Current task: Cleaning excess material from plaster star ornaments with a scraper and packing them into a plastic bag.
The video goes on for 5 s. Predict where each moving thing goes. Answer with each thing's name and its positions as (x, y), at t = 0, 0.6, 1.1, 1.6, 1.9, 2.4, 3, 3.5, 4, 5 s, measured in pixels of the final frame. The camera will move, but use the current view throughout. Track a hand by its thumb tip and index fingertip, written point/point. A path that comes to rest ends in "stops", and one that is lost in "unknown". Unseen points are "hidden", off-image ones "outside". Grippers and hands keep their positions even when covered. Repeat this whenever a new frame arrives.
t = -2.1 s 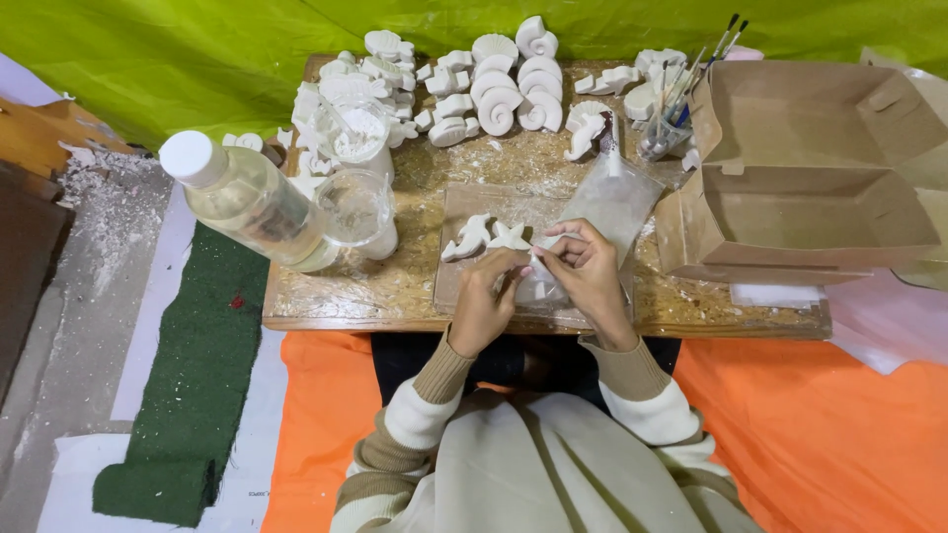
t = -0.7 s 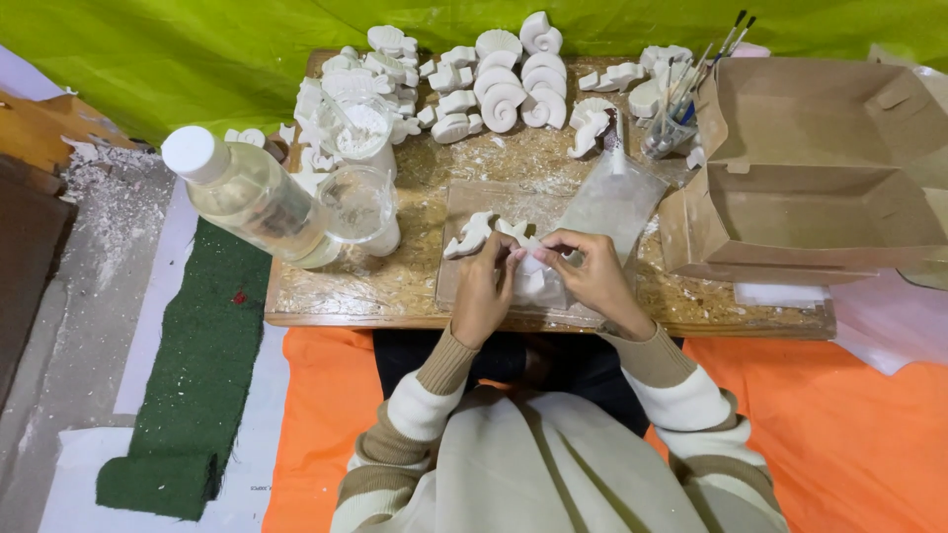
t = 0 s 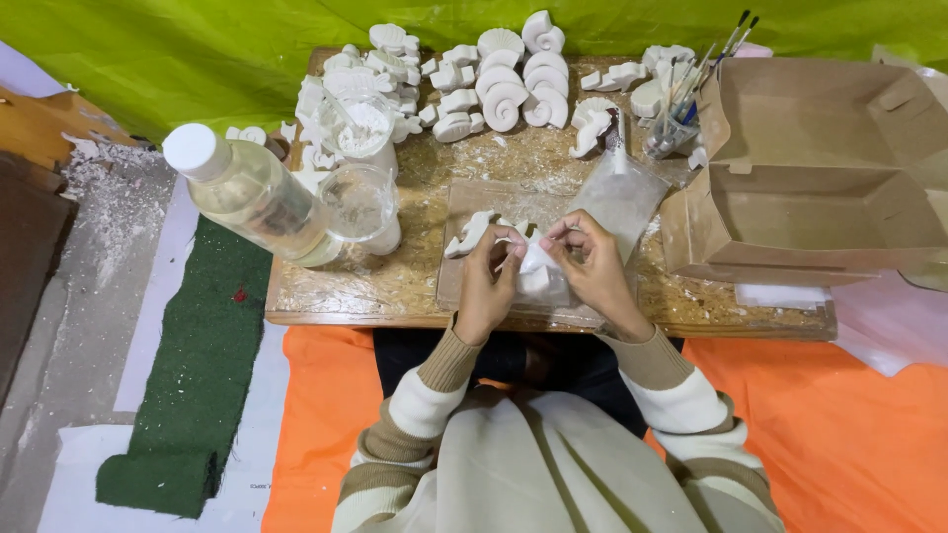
white plaster star in clear plastic bag: (539, 275) (544, 263) (535, 265) (538, 270) (532, 265) (546, 261) (548, 277) (557, 293) (572, 303) (596, 278)
left hand: (522, 247)/(520, 243) (539, 266)/(528, 230) (526, 266)/(504, 249) (539, 276)/(517, 258) (527, 275)/(518, 262) (560, 273)/(529, 251) (518, 240)/(529, 258) (542, 256)/(540, 264) (574, 257)/(567, 263) (561, 283)/(554, 284)
right hand: (543, 236)/(549, 229) (568, 236)/(569, 227) (561, 253)/(569, 230) (568, 255)/(557, 240) (564, 269)/(558, 255) (550, 286)/(557, 255) (540, 306)/(550, 275) (555, 317)/(561, 288) (600, 292)/(582, 271) (601, 289)/(621, 267)

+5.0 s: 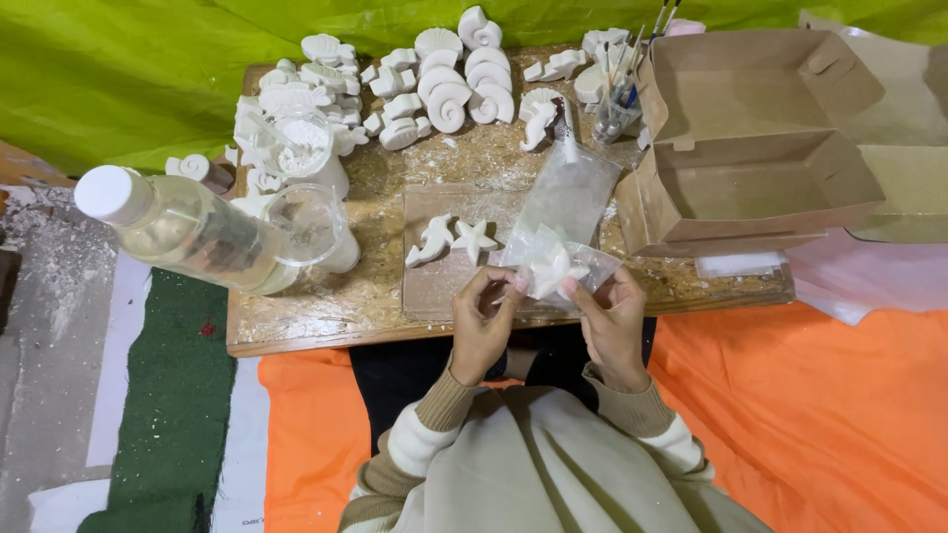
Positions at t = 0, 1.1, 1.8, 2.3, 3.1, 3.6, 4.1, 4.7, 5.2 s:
white plaster star in clear plastic bag: (557, 271) (624, 278) (690, 204) (690, 210) stops
clear plastic bag: hidden hidden hidden hidden (559, 210) (562, 202) (500, 280) (497, 307) (537, 304)
left hand: (522, 281)/(516, 283) (501, 270)/(507, 247) (442, 291)/(426, 272) (433, 294)/(418, 278) (447, 279)/(451, 289) (463, 285)/(476, 288) (462, 245)/(525, 241) (481, 251)/(480, 251) (498, 348)/(504, 332)
right hand: (563, 282)/(580, 258) (625, 284)/(644, 253) (694, 193)/(691, 177) (696, 204)/(685, 190) (549, 286)/(546, 268) (570, 245)/(570, 246) (518, 333)/(510, 349) (526, 340)/(524, 347) (594, 268)/(604, 258)

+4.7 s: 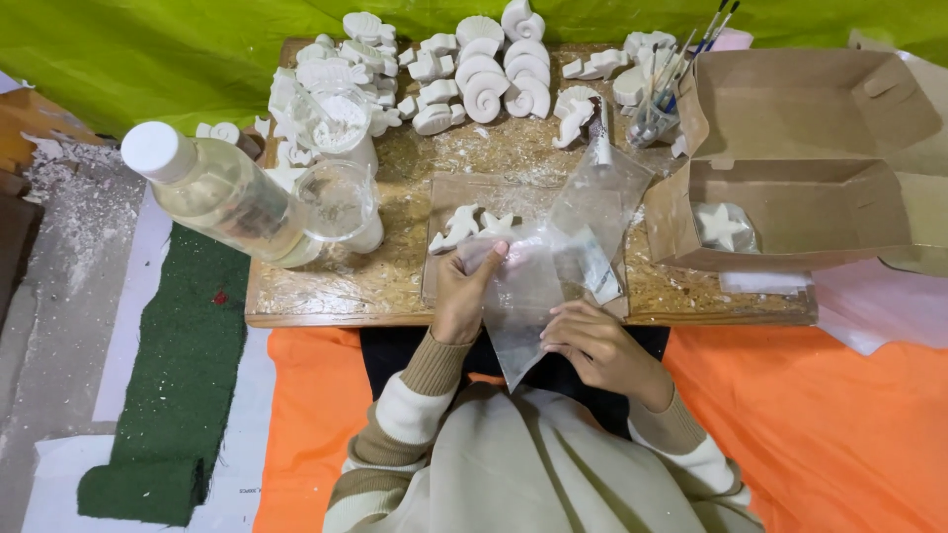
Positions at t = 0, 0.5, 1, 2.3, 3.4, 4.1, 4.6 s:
clear plastic bag: (518, 303) (559, 304) (531, 316) (529, 331) (512, 329) (503, 325) (504, 319)
white plaster star: (498, 228) (498, 228) (498, 228) (498, 228) (498, 228) (498, 228) (531, 238)
left hand: (508, 246)/(506, 245) (515, 344)/(522, 328) (510, 296)/(520, 308) (492, 277)/(551, 285) (492, 282)/(533, 287) (484, 293)/(511, 282) (480, 293)/(510, 286)
right hand: (546, 340)/(543, 346) (622, 273)/(634, 264) (549, 275)/(566, 262) (536, 292)/(546, 290) (523, 289)/(532, 281) (521, 253)/(523, 231) (553, 239)/(549, 232)

